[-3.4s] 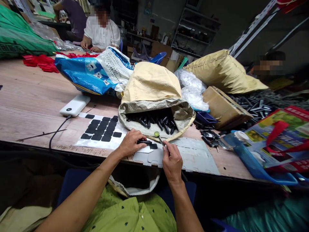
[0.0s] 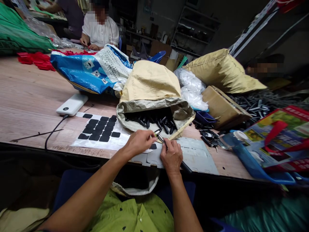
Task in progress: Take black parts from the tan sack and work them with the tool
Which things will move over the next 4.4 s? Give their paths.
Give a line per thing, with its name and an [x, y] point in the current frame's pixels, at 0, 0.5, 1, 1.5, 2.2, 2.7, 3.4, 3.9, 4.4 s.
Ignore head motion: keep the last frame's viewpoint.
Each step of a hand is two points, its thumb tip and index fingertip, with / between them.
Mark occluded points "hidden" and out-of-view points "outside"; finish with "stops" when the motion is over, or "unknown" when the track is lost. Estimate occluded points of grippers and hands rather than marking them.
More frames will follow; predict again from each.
small mallet with yellow tip and black handle: [172, 151] [172, 151] [173, 154] [165, 159] [168, 153] [171, 152] stops
black plastic tube part: hidden [146, 127] [145, 142] [144, 142] [144, 141] [143, 138] [143, 139] [143, 141] [142, 142]
left hand: [156, 138]/[154, 140] [147, 130]/[145, 128] [143, 144]/[143, 141] [144, 144]/[145, 141] [143, 140]/[143, 141] [140, 133]/[138, 144] [140, 133]/[137, 144] [140, 134]/[137, 145] [140, 135]/[136, 147]
right hand: [165, 144]/[164, 139] [165, 144]/[164, 139] [168, 145]/[165, 139] [163, 155]/[159, 145] [164, 146]/[161, 139] stops

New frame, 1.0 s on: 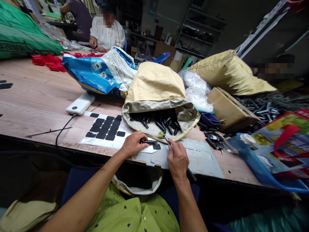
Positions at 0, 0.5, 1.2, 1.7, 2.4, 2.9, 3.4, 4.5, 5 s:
small mallet with yellow tip and black handle: [177, 155] [169, 159] [172, 154] [175, 153] stops
left hand: [147, 144]/[147, 140] [148, 144]/[149, 141] [147, 140]/[147, 141] [145, 133]/[143, 143] [145, 133]/[142, 144] [145, 134]/[141, 145] [144, 135]/[140, 146] [136, 173]/[131, 179] unknown
right hand: [172, 146]/[169, 139] [167, 155]/[163, 146] [168, 146]/[166, 140] stops

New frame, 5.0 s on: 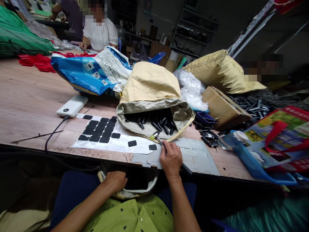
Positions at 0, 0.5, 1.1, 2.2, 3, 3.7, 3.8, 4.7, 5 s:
small mallet with yellow tip and black handle: [171, 153] [171, 153] [171, 153] [171, 155] [161, 161] [171, 151] stops
black plastic tube part: hidden hidden [138, 122] [142, 145] [141, 144] [142, 141] [142, 141] hidden hidden
right hand: [165, 146]/[163, 141] [165, 146]/[163, 141] [165, 146]/[163, 141] [166, 148]/[163, 141] [159, 156]/[154, 147] [165, 143]/[163, 138] stops

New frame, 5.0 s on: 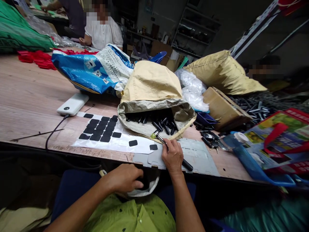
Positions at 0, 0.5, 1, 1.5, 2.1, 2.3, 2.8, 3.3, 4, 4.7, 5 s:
small mallet with yellow tip and black handle: [172, 151] [173, 152] [172, 152] [173, 153] [171, 158] [169, 159] [162, 159] [173, 154] stops
black plastic tube part: hidden hidden [156, 136] [145, 144] [144, 144] [144, 144] [143, 143] [145, 142] [145, 143] [145, 144] [148, 147]
left hand: [140, 183]/[140, 180] [170, 121]/[164, 118] [156, 137]/[155, 136] [145, 145]/[146, 143] [145, 146]/[146, 143] [145, 146]/[146, 143] [145, 146]/[146, 143] [145, 138]/[142, 146] [145, 140]/[141, 146] [145, 140]/[142, 147] [147, 144]/[144, 148]
right hand: [165, 144]/[164, 139] [166, 144]/[164, 139] [165, 144]/[164, 140] [168, 145]/[165, 139] [168, 153]/[163, 145] [166, 154]/[162, 146] [160, 154]/[155, 147] [166, 146]/[164, 141] [166, 147]/[164, 141] [161, 149]/[163, 140] [148, 150]/[150, 146]

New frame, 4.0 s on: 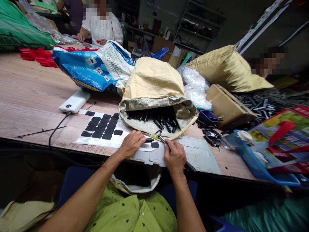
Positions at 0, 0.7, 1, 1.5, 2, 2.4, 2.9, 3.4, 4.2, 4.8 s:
black plastic tube part: [147, 140] [147, 141] [149, 145] [148, 147] [150, 147] [151, 146] [148, 146] [149, 145] [148, 140] [148, 142]
left hand: [146, 137]/[143, 144] [147, 138]/[143, 145] [148, 142]/[145, 146] [148, 143]/[144, 148] [149, 144]/[146, 148] [149, 145]/[150, 145] [147, 144]/[149, 146] [146, 143]/[149, 143] [146, 140]/[149, 141] [147, 142]/[150, 141]
right hand: [167, 144]/[166, 139] [162, 146]/[165, 138] [149, 148]/[151, 144] [149, 148]/[151, 150] [149, 149]/[151, 146] [149, 148]/[152, 146] [149, 146]/[150, 149] [147, 147]/[150, 146] [147, 141]/[148, 143] [149, 145]/[150, 142]

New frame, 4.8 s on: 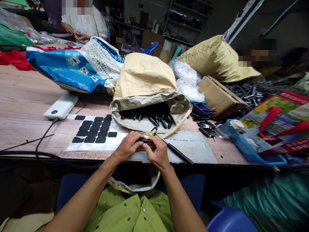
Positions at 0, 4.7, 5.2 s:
right hand: [145, 144]/[146, 141] [165, 142]/[164, 138] [165, 142]/[165, 138]

